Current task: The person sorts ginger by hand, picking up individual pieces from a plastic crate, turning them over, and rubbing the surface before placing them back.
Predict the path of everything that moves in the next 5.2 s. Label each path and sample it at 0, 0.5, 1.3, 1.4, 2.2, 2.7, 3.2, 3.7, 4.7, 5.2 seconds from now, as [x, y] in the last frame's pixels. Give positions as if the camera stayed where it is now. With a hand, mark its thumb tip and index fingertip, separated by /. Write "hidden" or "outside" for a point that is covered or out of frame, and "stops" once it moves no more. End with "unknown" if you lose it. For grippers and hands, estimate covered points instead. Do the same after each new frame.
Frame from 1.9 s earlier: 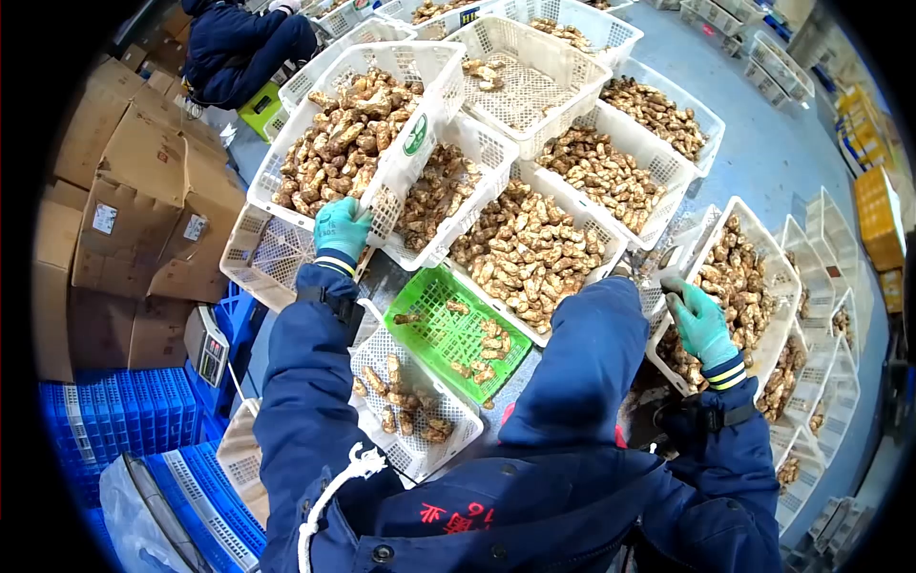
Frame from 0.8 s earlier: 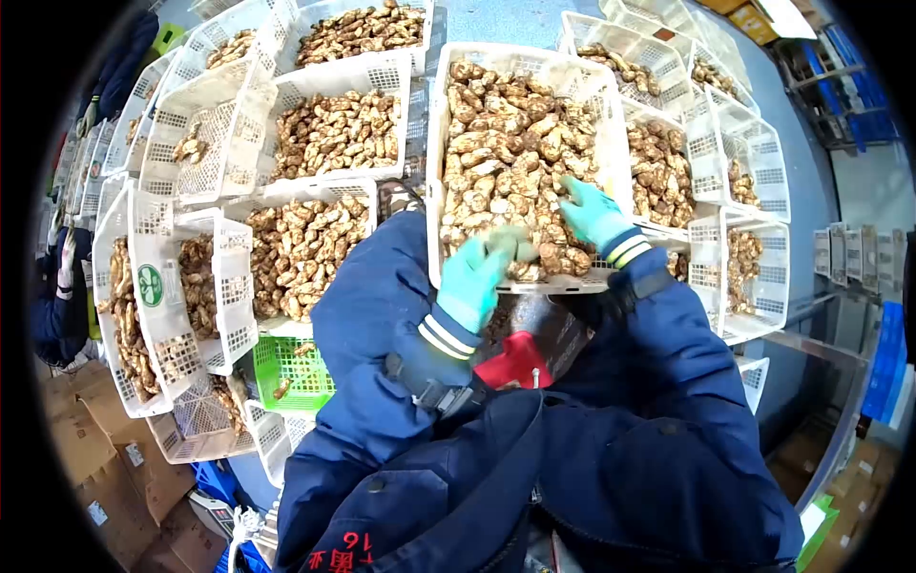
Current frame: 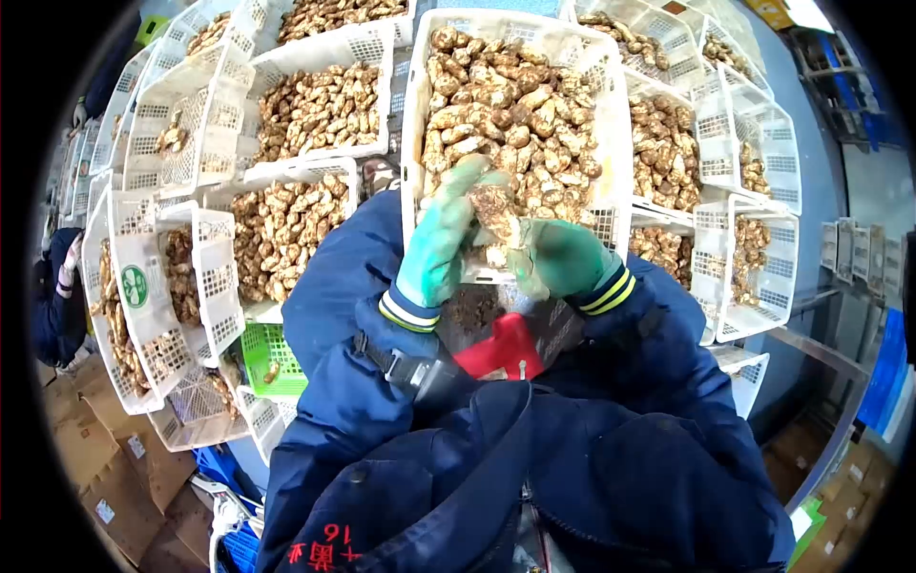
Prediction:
small mottled ginger piece: hidden hidden hidden hidden hidden [487, 203] [527, 211] [512, 229] [550, 195] [545, 200]
left hand: [458, 199]/[477, 165] [463, 210]/[471, 195] [452, 205]/[473, 192] [454, 205]/[474, 196] [200, 243]/[223, 212] [424, 198]/[437, 189] [502, 259]/[518, 250] [506, 249]/[517, 246] [531, 311]/[520, 331] [534, 314]/[524, 330]
right hand: [526, 250]/[511, 245] [512, 232]/[497, 226] [565, 174]/[543, 186] [536, 206]/[533, 198] [486, 243]/[509, 186] [487, 215]/[498, 193] [556, 223]/[529, 165] [515, 243]/[512, 245] [554, 193]/[532, 204] [539, 211]/[545, 210]

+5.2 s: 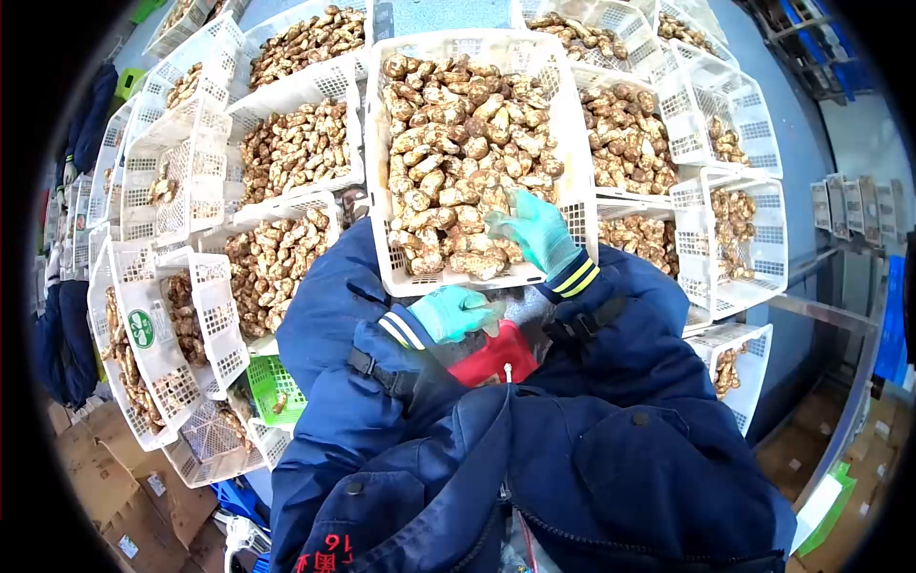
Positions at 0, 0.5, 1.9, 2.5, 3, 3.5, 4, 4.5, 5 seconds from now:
rounded tan ginger piece: hidden hidden [453, 224] [598, 198] hidden hidden hidden hidden hidden
ginger piece with knobby head and pale stem: hidden hidden hidden hidden [410, 188] [456, 224] [453, 221] [483, 195] [515, 219]
left hand: [499, 313]/[496, 330] [500, 313]/[496, 330] [465, 253]/[443, 257] [483, 277]/[463, 295] [478, 291]/[462, 293] [427, 229]/[452, 243] [443, 238]/[481, 255] [473, 270]/[484, 295] [481, 264]/[495, 270]
right hand: [493, 214]/[501, 213] [603, 192]/[582, 184] [468, 228]/[455, 210] [593, 201]/[603, 199] [402, 206]/[410, 171] [487, 212]/[476, 154] [478, 231]/[466, 199] [482, 219]/[495, 221] [525, 219]/[514, 212]

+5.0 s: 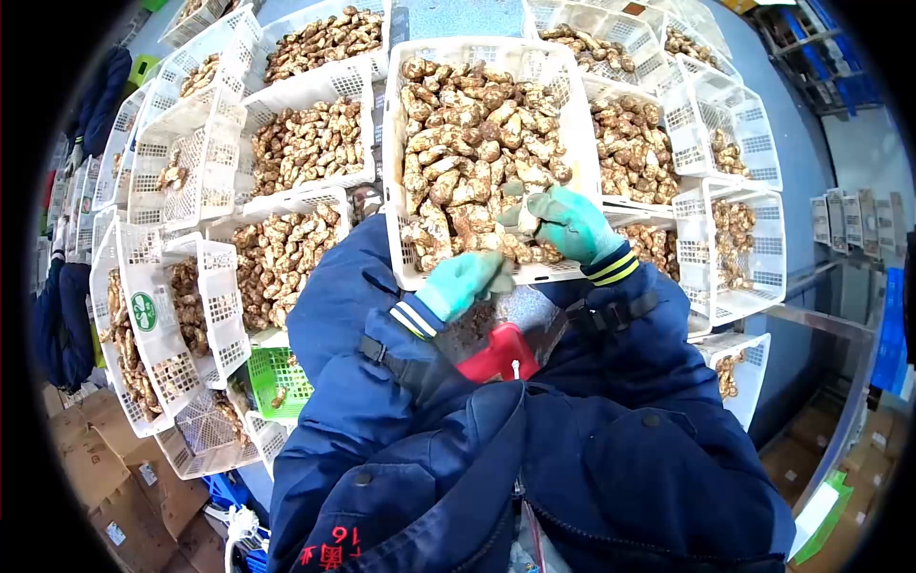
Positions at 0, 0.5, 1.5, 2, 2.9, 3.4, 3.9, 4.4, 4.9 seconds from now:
ginger piece with knobby head and pale stem: [528, 216] [470, 250] [409, 231] [428, 238] [456, 220] [446, 216] [460, 218] [456, 223] [466, 218]
long ginger piece with orange tip: hidden hidden [490, 197] [481, 212] [510, 214] [515, 213] [518, 220] [522, 216] [537, 215]
left hand: [494, 258]/[506, 266] [496, 270]/[503, 263] [437, 223]/[446, 213] [469, 238]/[467, 229] [455, 244]/[456, 234] [466, 239]/[464, 207] [464, 238]/[466, 221] [463, 240]/[468, 216] [461, 241]/[466, 230]
right hand: [537, 216]/[527, 210] [498, 182]/[500, 168] [515, 194]/[496, 177] [500, 214]/[492, 184] [523, 215]/[509, 181] [530, 198]/[491, 190] [521, 209]/[498, 212] [533, 197]/[495, 191] [539, 187]/[513, 200]

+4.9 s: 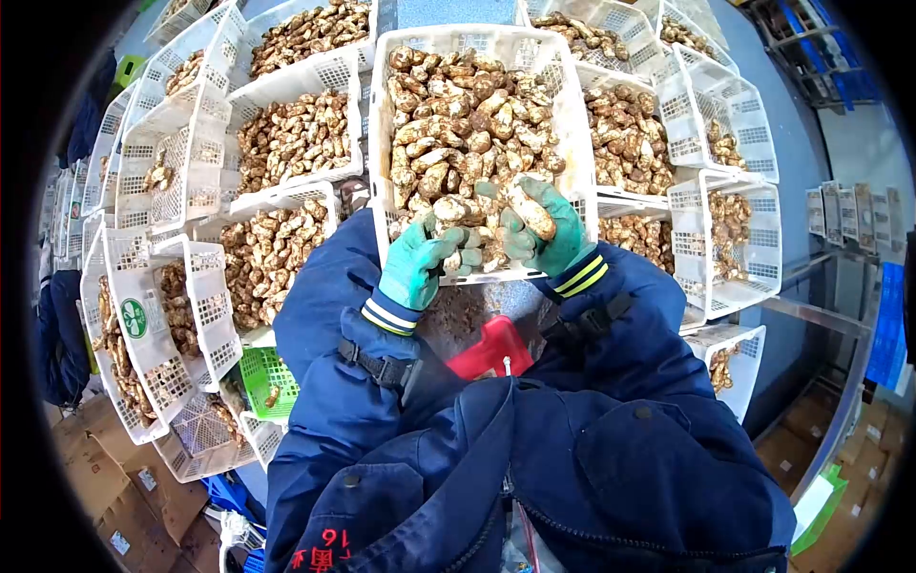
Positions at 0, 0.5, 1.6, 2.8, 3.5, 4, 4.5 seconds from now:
ginger piece with knobby head and pale stem: [455, 215] [449, 222] [478, 225] hidden hidden hidden hidden
long ginger piece with orange tip: [530, 211] [516, 216] [517, 227] [496, 230] [510, 227] [670, 221] [645, 185]
left hand: [451, 239]/[456, 226] [444, 227]/[465, 212] [484, 250]/[465, 217] [481, 247]/[471, 218] [481, 244]/[478, 221] [469, 225]/[478, 216] [469, 225]/[479, 219]
right hand: [532, 181]/[505, 195] [517, 187]/[489, 190] [513, 225]/[494, 210] [490, 256]/[482, 200] [514, 241]/[486, 214] [666, 229]/[658, 199] [637, 205]/[632, 156]

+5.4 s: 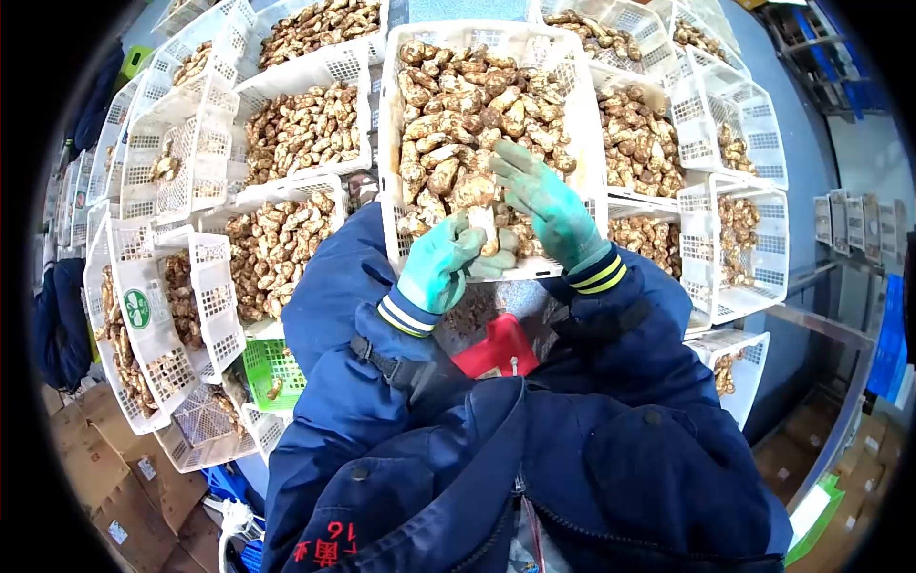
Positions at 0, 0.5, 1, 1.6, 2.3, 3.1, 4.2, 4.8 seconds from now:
ginger piece with knobby head and pale stem: [481, 222] [486, 232] [493, 238] [492, 230] [502, 235] [500, 227] [456, 214] [455, 213]
left hand: [478, 235]/[487, 232] [474, 235]/[502, 241] [476, 225]/[515, 242] [465, 222]/[504, 230] [484, 231]/[511, 261] [482, 236]/[504, 236] [460, 223]/[469, 209] [466, 223]/[472, 214]
right hand: [517, 185]/[498, 153] [510, 201]/[482, 176] [506, 195]/[489, 190] [513, 204]/[493, 190] [515, 211]/[499, 190] [520, 189]/[507, 204] [497, 256]/[511, 240] [514, 241]/[518, 236]

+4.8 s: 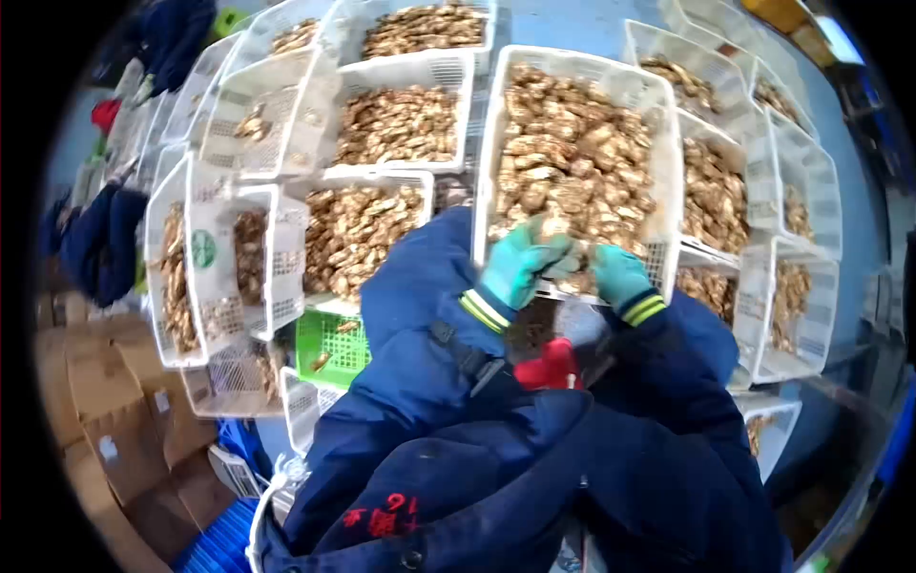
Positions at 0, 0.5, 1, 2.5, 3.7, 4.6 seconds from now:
ginger piece with knobby head and pale stem: [552, 229] [196, 241] hidden hidden hidden hidden
stubby brown ginger piece: hidden hidden [607, 230] [525, 231] stops
round-headed tan ginger piece: hidden hidden hidden [592, 246] [563, 234] [566, 263]
left hand: [561, 240]/[566, 233] [202, 253]/[210, 242] [550, 242]/[577, 241] [537, 233]/[546, 225] [559, 248]/[559, 219] [554, 239]/[573, 241]
right hand: [592, 267]/[596, 263] [608, 249]/[608, 240] [620, 242]/[621, 199] [606, 225]/[580, 219] [581, 243]/[579, 225] [569, 264]/[565, 248]

